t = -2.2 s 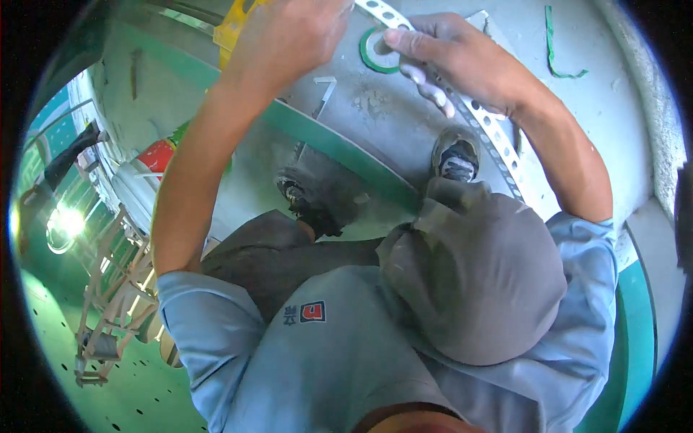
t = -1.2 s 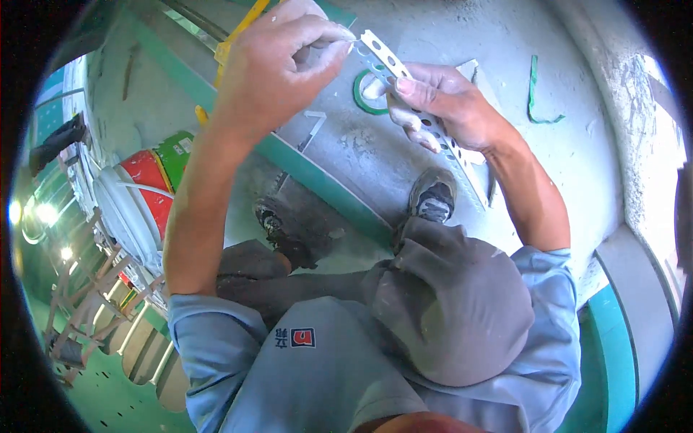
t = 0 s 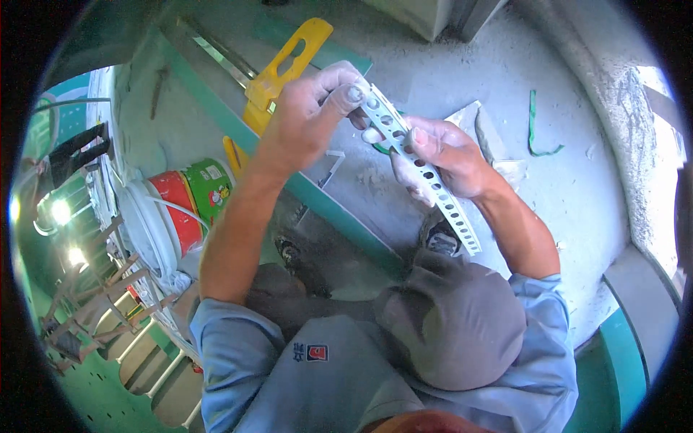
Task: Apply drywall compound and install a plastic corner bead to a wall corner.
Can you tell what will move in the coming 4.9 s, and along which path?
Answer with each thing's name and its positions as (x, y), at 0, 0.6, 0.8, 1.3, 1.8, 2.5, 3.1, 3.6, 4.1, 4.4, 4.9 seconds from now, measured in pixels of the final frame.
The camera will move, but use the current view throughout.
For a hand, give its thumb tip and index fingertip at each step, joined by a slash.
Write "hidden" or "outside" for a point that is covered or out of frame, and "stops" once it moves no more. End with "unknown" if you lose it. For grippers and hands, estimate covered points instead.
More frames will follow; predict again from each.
white perforated plastic corner bead: (422, 169) (427, 144) (416, 132) (412, 132) (401, 119) (429, 140) (413, 133) (435, 181) (430, 164) (434, 164) (392, 133)
left hand: (369, 95)/(369, 104) (344, 90)/(350, 84) (347, 95)/(351, 84) (352, 111)/(347, 98) (361, 98)/(346, 98) (348, 96)/(352, 86) (369, 109)/(358, 104) (309, 69)/(308, 69) (369, 95)/(377, 93) (375, 97)/(384, 96) (321, 72)/(330, 70)
right hand: (419, 127)/(376, 147) (396, 154)/(392, 127) (403, 145)/(403, 109) (413, 146)/(410, 112) (416, 136)/(407, 106) (409, 151)/(409, 125) (408, 145)/(411, 113) (411, 145)/(393, 147) (427, 127)/(391, 136) (432, 124)/(396, 144) (407, 143)/(399, 156)

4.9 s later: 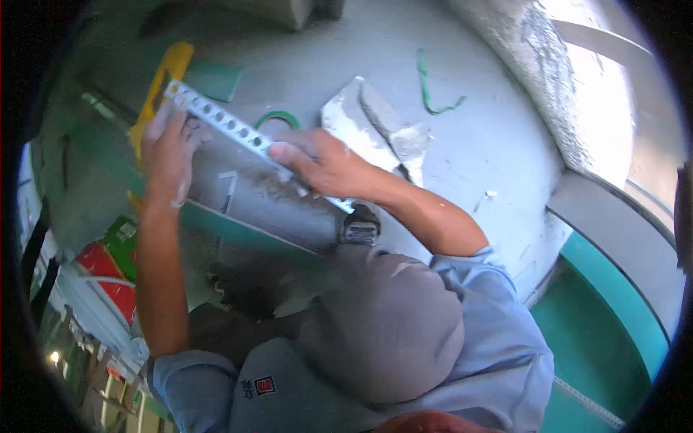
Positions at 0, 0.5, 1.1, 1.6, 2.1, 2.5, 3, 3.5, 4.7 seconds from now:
white perforated plastic corner bead: (260, 143) (273, 159) (348, 75) (297, 1) outside (275, 6) outside (249, 34) (229, 104)
left hand: (178, 104)/(189, 97) (231, 104)/(249, 103) (258, 70)/(285, 85) (247, 98)/(271, 107) (267, 1)/(254, 10) outside outside (166, 50)/(163, 39) (128, 85)/(118, 93)
right hand: (273, 149)/(273, 164) (274, 129)/(248, 162) (323, 88)/(321, 57) (310, 8)/outside (308, 1)/outside outside (292, 13)/(297, 3) (239, 51)/(249, 33) (222, 120)/(232, 96)

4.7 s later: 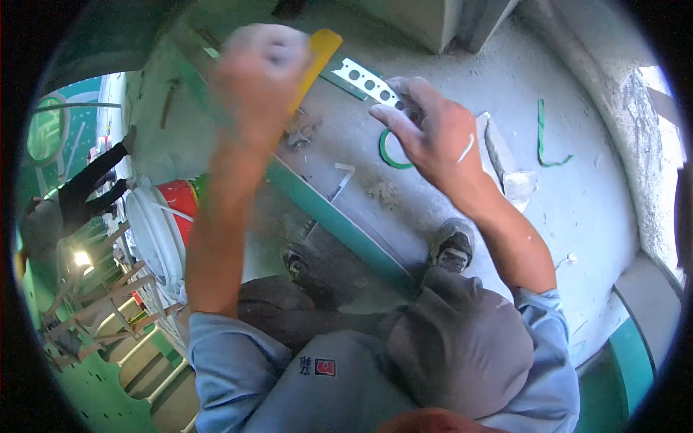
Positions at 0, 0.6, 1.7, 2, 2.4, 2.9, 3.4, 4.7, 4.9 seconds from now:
white perforated plastic corner bead: (394, 101) (412, 114) (403, 116) (403, 116) (422, 115) (390, 160) (400, 152) (399, 118) (391, 120)
left hand: (301, 45)/(286, 48) (332, 86)/(337, 76) (332, 72)/(334, 61) (331, 83)/(329, 72) (363, 90)/(352, 85) (337, 77)/(327, 79) (330, 75)/(330, 67) (338, 83)/(331, 81) (344, 96)/(337, 94)
right hand: (386, 112)/(397, 95) (397, 124)/(407, 102) (385, 119)/(391, 108) (386, 121)/(395, 96) (413, 120)/(425, 99) (365, 124)/(373, 113) (381, 118)/(386, 109) (386, 128)/(400, 105) (385, 134)/(398, 113)

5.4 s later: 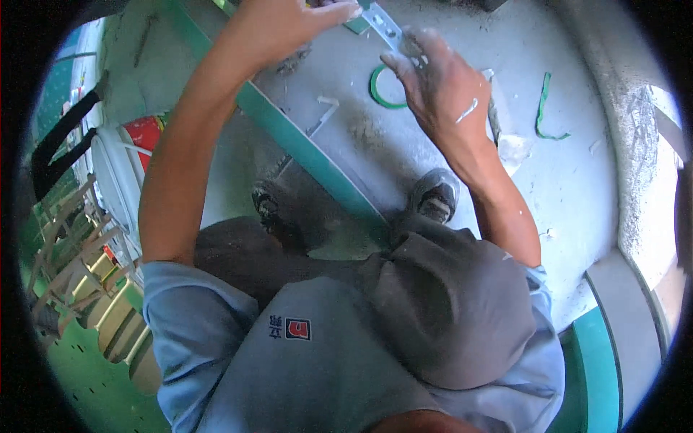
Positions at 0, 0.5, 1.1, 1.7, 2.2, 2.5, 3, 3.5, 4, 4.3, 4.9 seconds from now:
white perforated plastic corner bead: (403, 51) (406, 50) (426, 83) (386, 76) (412, 106) (324, 75) (356, 53) (352, 66) (349, 89) (401, 62) (433, 10)
left hand: (362, 3)/(350, 3) (364, 2)/outside (351, 15)/(340, 4) (320, 57)/(322, 47) (346, 38)/(345, 27) (353, 14)/(365, 24) (370, 51)/(363, 49) (382, 70)/(372, 67) (370, 97)/(358, 98) (398, 74)/(392, 52) (388, 25)/outside
right hand: (398, 59)/(413, 42) (395, 56)/(409, 40) (406, 57)/(399, 64) (384, 88)/(395, 79) (396, 64)/(388, 73) (410, 56)/(406, 49) (431, 57)/(432, 42) (437, 74)/(439, 57) (412, 111)/(413, 90) (430, 79)/(423, 78) (541, 40)/(543, 37)

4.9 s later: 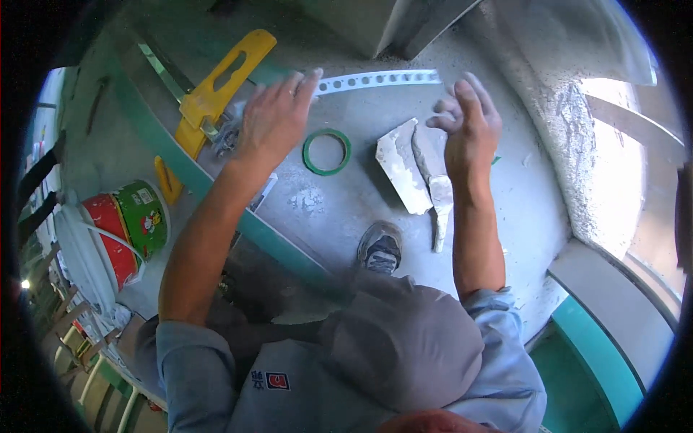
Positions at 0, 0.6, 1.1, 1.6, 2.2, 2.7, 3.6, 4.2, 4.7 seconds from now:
white perforated plastic corner bead: (352, 81) (424, 67) (402, 43) (383, 22) (380, 22) (379, 20) (395, 110) (368, 135) (404, 151)
left hand: (312, 103)/(321, 76) (363, 145)/(387, 127) (323, 124)/(329, 110) (389, 23)/(370, 14) (387, 13)/(365, 7) (384, 8)/(363, 5) (277, 97)/(286, 101) (357, 149)/(345, 128) (332, 121)/(329, 100)
right hand: (452, 91)/(455, 84) (404, 83)/(412, 77) (394, 61)/(399, 51) (383, 58)/(391, 50) (371, 51)/(381, 54) (370, 50)/(381, 53) (387, 120)/(385, 131) (394, 148)/(395, 139) (382, 151)/(389, 125)

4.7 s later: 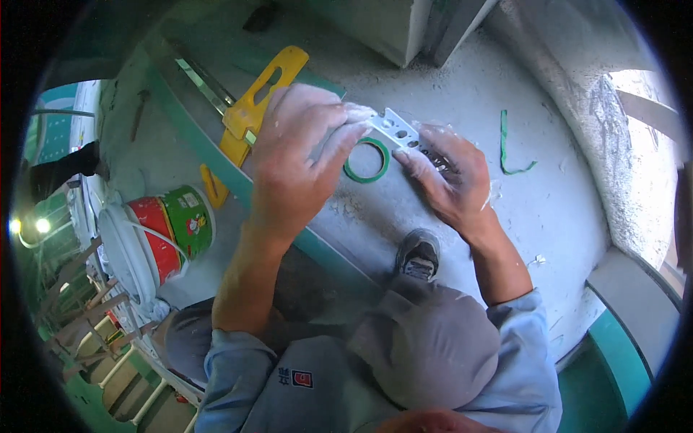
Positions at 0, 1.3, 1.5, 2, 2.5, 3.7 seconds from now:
white perforated plastic corner bead: (424, 154) (419, 191) (424, 193) (408, 207) (397, 188) (393, 202)
left hand: (353, 128)/(348, 109) (355, 192)/(352, 193) (358, 207)/(350, 207) (361, 215)/(362, 214) (319, 164)/(315, 161) (321, 186)/(308, 195)
right hand: (404, 155)/(410, 129) (393, 194)/(394, 175) (396, 200)/(396, 185) (399, 209)/(398, 197) (384, 185)/(391, 197) (378, 199)/(386, 217)

